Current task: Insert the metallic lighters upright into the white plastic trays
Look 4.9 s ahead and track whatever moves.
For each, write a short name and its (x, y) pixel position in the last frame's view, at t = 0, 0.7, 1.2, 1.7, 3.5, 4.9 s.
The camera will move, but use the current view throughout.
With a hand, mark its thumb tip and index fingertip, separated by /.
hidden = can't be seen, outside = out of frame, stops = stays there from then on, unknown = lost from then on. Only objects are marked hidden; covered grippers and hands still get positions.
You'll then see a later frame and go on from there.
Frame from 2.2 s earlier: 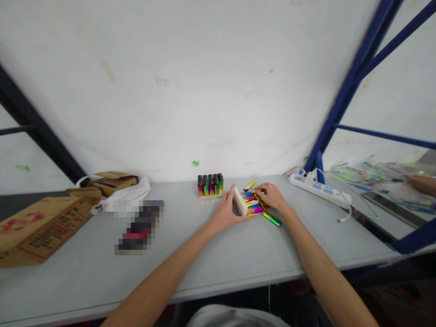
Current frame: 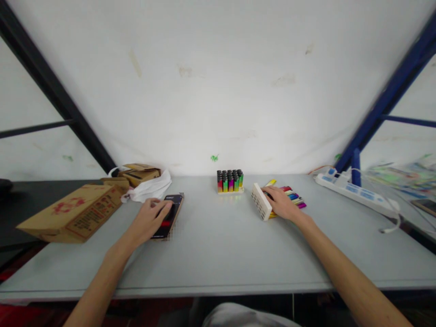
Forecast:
white plastic tray: (262, 202) (262, 202) (262, 202) (261, 201) (252, 192) (262, 178)
batch of metallic lighters: (285, 199) (285, 199) (285, 199) (283, 200) (292, 210) (298, 207)
left hand: (167, 204)/(171, 204) (162, 201)/(163, 196) (262, 228)/(252, 186) (268, 219)/(260, 186) (261, 204)/(250, 185) (233, 181)/(228, 165)
right hand: (262, 194)/(257, 192) (262, 194)/(257, 192) (260, 193)/(255, 193) (262, 194)/(259, 195) (265, 195)/(263, 192) (269, 179)/(266, 179)

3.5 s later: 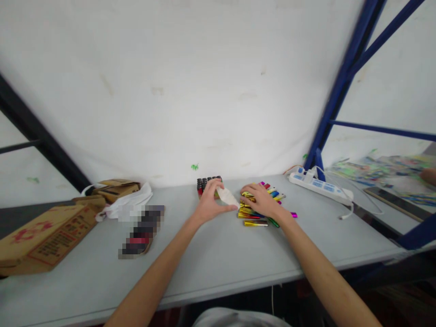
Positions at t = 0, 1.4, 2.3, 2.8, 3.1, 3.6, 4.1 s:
white plastic tray: (228, 196) (236, 183) stops
white plastic tray: (202, 197) (216, 196) (214, 209) (215, 207) (218, 206) (223, 204) (223, 205)
batch of metallic lighters: (206, 184) (212, 185) (216, 197) (227, 208) (232, 208) (237, 206) (238, 206)
left hand: (236, 207)/(226, 191) (213, 188)/(206, 174) (227, 215)/(202, 185) (226, 220)/(213, 184) (229, 220)/(215, 184) (234, 219)/(223, 183) (233, 219)/(223, 184)
right hand: (242, 198)/(241, 195) (247, 183)/(245, 183) (204, 185)/(218, 185) (215, 196)/(213, 194) (226, 194)/(227, 196) (243, 188)/(243, 195) (243, 187)/(244, 194)

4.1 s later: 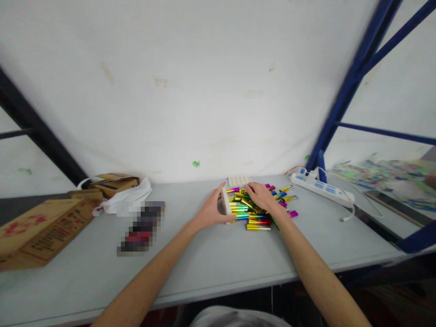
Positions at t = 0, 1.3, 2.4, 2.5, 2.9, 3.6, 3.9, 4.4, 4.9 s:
white plastic tray: (226, 203) (224, 204) (223, 204) (223, 204) (220, 205) (212, 203) (210, 203) (202, 196) (200, 192)
left hand: (235, 218)/(225, 182) (233, 220)/(227, 185) (232, 219)/(226, 186) (231, 219)/(226, 186) (227, 219)/(223, 185) (219, 214)/(215, 185) (218, 214)/(215, 185) (212, 203)/(205, 180) (208, 196)/(198, 186)
right hand: (245, 186)/(246, 192) (235, 196)/(234, 198) (225, 211)/(225, 201) (226, 210)/(226, 201) (229, 206)/(228, 202) (225, 205)/(226, 202) (220, 209)/(219, 202) (228, 201)/(227, 198) (235, 187)/(233, 186)

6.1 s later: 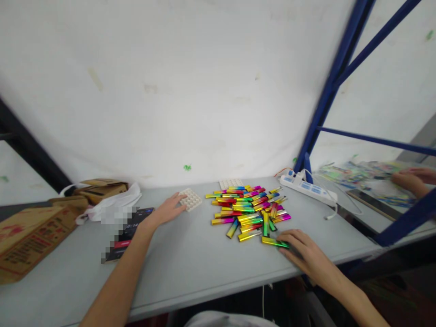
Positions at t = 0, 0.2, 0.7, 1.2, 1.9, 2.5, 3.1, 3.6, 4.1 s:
white plastic tray: (231, 183) (231, 183) (231, 183) (232, 183) (240, 175) (220, 185) (192, 236) (206, 234) (208, 240)
white plastic tray: (191, 199) (190, 198) (193, 191) (213, 186) (223, 184) stops
left hand: (185, 206)/(186, 197) (183, 206)/(185, 196) (188, 197)/(185, 193) (206, 189)/(206, 186) (216, 189)/(216, 186) (217, 200)/(207, 179) (180, 249)/(181, 228) (192, 250)/(194, 225) (193, 255)/(196, 229)
right hand: (282, 250)/(276, 242) (280, 238)/(275, 234) (269, 201)/(272, 211) (244, 182)/(244, 182) (253, 173)/(252, 173) (234, 180)/(234, 179) unknown

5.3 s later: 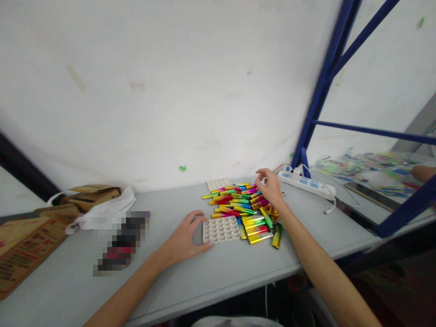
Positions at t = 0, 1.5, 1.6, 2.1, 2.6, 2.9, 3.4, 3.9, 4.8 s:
white plastic tray: (221, 230) (194, 225) (196, 224) (203, 219) (203, 223) stops
left hand: (211, 244)/(209, 224) (184, 239)/(182, 221) (186, 239)/(184, 221) (194, 235)/(193, 215) (191, 240)/(190, 216) stops
right hand: (259, 181)/(256, 174) (254, 184)/(252, 185) (254, 185)/(251, 186) (246, 186)/(244, 178) (244, 186)/(240, 185) (240, 193)/(237, 190) (243, 191)/(240, 187) (244, 189)/(241, 187) (242, 185)/(241, 184)

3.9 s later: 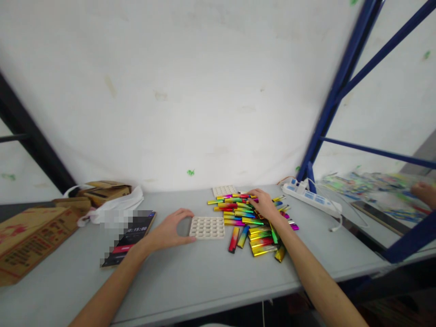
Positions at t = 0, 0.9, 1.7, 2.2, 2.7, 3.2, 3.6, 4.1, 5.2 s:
white plastic tray: (207, 228) (207, 229) (214, 223) stops
red and gold metallic lighter: hidden (243, 192) (224, 197) (227, 201) (227, 202) (226, 205) (223, 203) (213, 208) (204, 210)
left hand: (194, 240)/(195, 219) (193, 242)/(194, 222) (205, 238)/(201, 220) (207, 238)/(203, 219) (207, 238)/(203, 220) (208, 238)/(204, 219) stops
right hand: (249, 198)/(246, 196) (247, 193)/(246, 192) (216, 195)/(219, 205) (221, 200)/(224, 208) (220, 199)/(225, 209) (220, 204)/(225, 211) (217, 200)/(220, 208) (210, 204)/(216, 213) (240, 198)/(239, 202)

